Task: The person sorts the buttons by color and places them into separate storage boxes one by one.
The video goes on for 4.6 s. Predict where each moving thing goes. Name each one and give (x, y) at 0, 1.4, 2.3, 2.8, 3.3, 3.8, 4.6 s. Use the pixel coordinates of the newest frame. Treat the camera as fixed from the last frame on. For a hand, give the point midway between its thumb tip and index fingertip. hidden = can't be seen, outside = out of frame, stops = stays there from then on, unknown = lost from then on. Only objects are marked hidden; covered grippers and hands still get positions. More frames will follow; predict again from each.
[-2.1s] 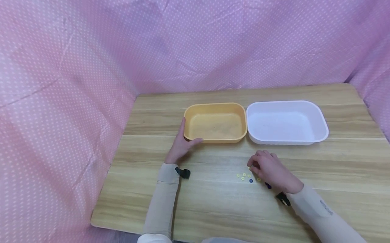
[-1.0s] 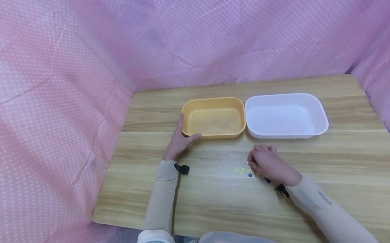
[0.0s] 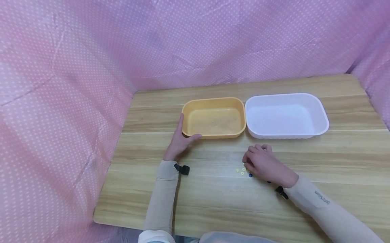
small yellow button: hidden hidden (244, 148) (237, 131) (228, 118) (217, 115) (217, 124)
right hand: (245, 166) (247, 167) (248, 152) (245, 135) (236, 120) (223, 116) (219, 122)

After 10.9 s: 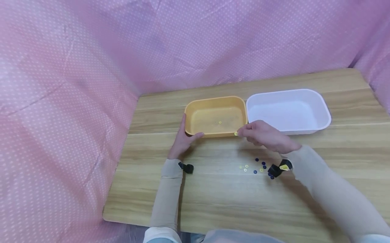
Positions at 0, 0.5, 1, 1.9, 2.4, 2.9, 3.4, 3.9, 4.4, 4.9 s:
small yellow button: (236, 134) (227, 118) (218, 117) (218, 117) (221, 117) stops
right hand: (240, 137) (233, 121) (225, 118) (223, 119) (225, 118) (226, 118) (226, 118) (226, 117) (237, 130) (244, 153)

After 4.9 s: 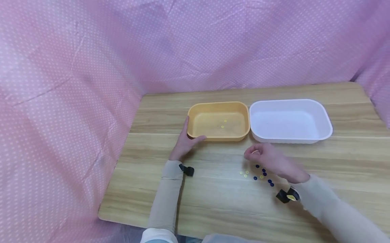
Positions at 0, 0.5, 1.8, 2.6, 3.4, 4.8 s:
small yellow button: (247, 172) (247, 172) (247, 172) hidden (246, 172) (244, 156)
right hand: (245, 157) (243, 170) (247, 175) (249, 175) (249, 175) (246, 157)

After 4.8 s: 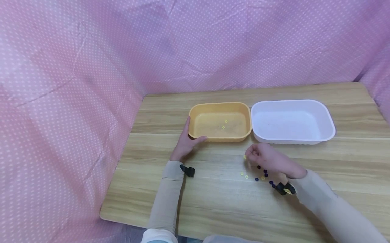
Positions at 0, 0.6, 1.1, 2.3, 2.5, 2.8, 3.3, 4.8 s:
small yellow button: (245, 157) (240, 139) (235, 128) (225, 123) (224, 124) (223, 125) hidden hidden
right hand: (247, 158) (243, 140) (238, 129) (229, 125) (229, 126) (229, 126) (230, 125) (226, 124)

